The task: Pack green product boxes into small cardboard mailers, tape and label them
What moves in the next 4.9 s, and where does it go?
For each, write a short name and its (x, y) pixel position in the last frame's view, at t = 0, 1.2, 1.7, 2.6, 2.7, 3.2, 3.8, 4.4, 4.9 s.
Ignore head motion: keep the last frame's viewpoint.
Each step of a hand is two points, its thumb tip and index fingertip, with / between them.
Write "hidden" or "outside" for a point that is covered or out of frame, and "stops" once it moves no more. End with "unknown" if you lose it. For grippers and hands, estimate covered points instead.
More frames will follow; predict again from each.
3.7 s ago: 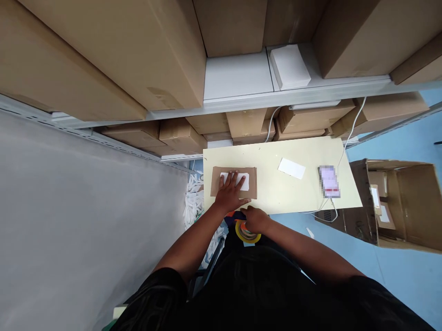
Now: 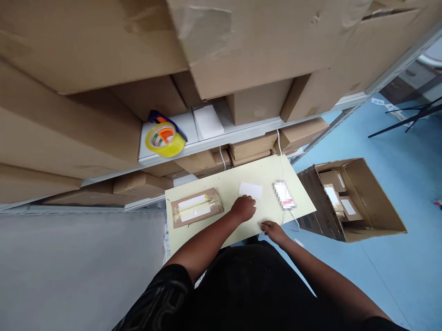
white label with yellow corner: (251, 191) (248, 189) (250, 193) (253, 198) (254, 198) (254, 209) (249, 213) (233, 208) (233, 204)
left hand: (255, 208)/(253, 208) (255, 194)/(254, 196) (248, 187)/(246, 181) (248, 188)/(249, 190) (249, 191)/(250, 194) (251, 214)/(251, 217) (238, 216)/(238, 219) (236, 228)/(236, 220) (192, 218)/(197, 218)
right hand: (261, 226)/(260, 228) (268, 218)/(265, 220) (266, 217)/(263, 219) (264, 214)/(261, 215) (265, 211)/(262, 212) (267, 204)/(259, 197) (265, 207)/(260, 196) (234, 218)/(231, 209) (227, 216)/(230, 207)

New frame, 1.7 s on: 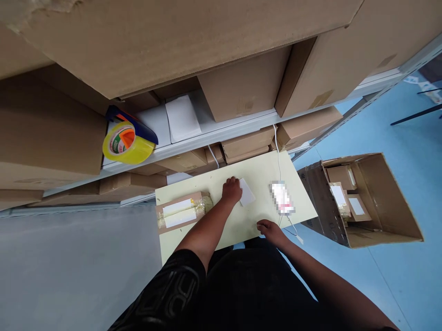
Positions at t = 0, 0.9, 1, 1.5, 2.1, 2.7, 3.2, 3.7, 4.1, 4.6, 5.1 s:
white label with yellow corner: (245, 192) (247, 199) (247, 200) (245, 212) (231, 226) (195, 242) (185, 245) (169, 255) (174, 245) (151, 309) (156, 316)
left hand: (241, 189)/(238, 182) (239, 192)/(241, 193) (240, 196)/(241, 198) (241, 221)/(242, 223) (221, 230)/(221, 233) (207, 260)/(208, 250) (154, 247)/(165, 242) (142, 267)/(150, 264) (149, 268)/(160, 263) (96, 291)/(114, 287) (114, 294)/(122, 294)
right hand: (258, 225)/(255, 226) (256, 221)/(253, 221) (257, 218)/(255, 217) (260, 210)/(252, 201) (257, 214)/(252, 201) (211, 241)/(209, 227) (195, 247)/(204, 229) (180, 252)/(190, 235) (174, 247)/(186, 231) (142, 287)/(153, 264) (155, 291)/(161, 280)

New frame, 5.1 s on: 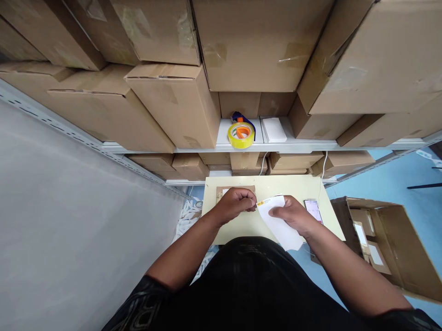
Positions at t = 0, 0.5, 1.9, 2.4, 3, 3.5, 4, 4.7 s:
white label with yellow corner: (280, 222) (280, 227) (234, 210) (240, 208) (233, 205) (236, 199) stops
left hand: (254, 203)/(256, 206) (257, 210)/(258, 212) (209, 215)/(210, 216) (156, 231)/(157, 226) (229, 210)/(229, 213) (225, 204)/(226, 208) (223, 201)/(224, 208) (223, 204)/(219, 200)
right hand: (270, 213)/(268, 211) (267, 214)/(267, 215) (250, 209)/(253, 215) (240, 206)/(245, 212) (236, 212)/(238, 214) (249, 201)/(253, 208) (249, 196)/(250, 201) (250, 195)/(253, 200)

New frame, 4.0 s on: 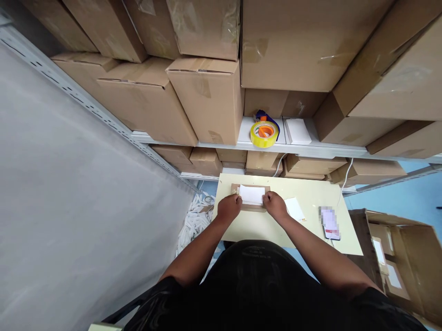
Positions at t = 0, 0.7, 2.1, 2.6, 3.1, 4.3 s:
small cardboard mailer: (251, 198) (250, 198) outside outside outside hidden
white label with yellow corner: (252, 195) (251, 197) outside outside outside hidden
left hand: (239, 197)/(239, 204) (237, 201)/(233, 197) outside outside outside outside
right hand: (265, 195)/(265, 201) (265, 195)/(267, 200) outside outside outside (296, 317)/(290, 304)

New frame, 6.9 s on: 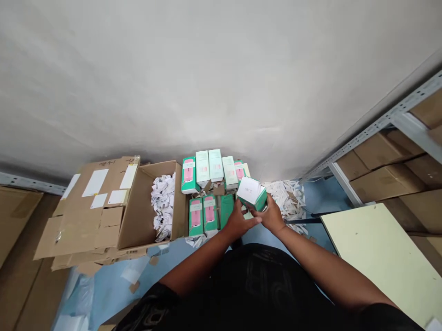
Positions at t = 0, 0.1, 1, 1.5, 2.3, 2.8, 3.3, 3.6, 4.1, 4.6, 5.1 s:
green product box: (251, 195) (266, 197) outside outside outside outside outside outside outside outside outside
pink bottle: hidden hidden hidden hidden (423, 272) (423, 272) (423, 265) (434, 276) (439, 281) outside outside
left hand: (258, 216)/(246, 193) (275, 213)/(262, 193) outside outside outside outside outside outside/(440, 268) outside outside outside
right hand: (253, 209)/(258, 195) (266, 214)/(271, 197) outside/(438, 293) unknown

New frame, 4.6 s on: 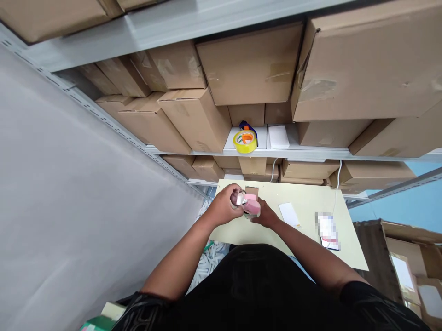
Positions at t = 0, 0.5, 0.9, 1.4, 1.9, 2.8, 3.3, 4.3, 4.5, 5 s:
pink bottle: (246, 202) (256, 217) (239, 215) (223, 224) (228, 217) (230, 232) (261, 209) (250, 213) (250, 214) (254, 215)
left hand: (241, 208)/(241, 191) (239, 203)/(237, 187) (231, 215)/(235, 199) (217, 224)/(225, 209) (227, 232)/(227, 209) (221, 229)/(244, 234) (239, 205)/(236, 200) (240, 210)/(241, 210) (240, 211)/(241, 211) (249, 218)/(248, 200)
right hand: (254, 221)/(256, 199) (267, 224)/(257, 216) (248, 235)/(243, 223) (220, 243)/(222, 230) (216, 245)/(229, 228) (239, 213)/(241, 202) (265, 206)/(278, 193) (247, 218)/(249, 204) (247, 220)/(251, 205) (254, 223)/(259, 209)

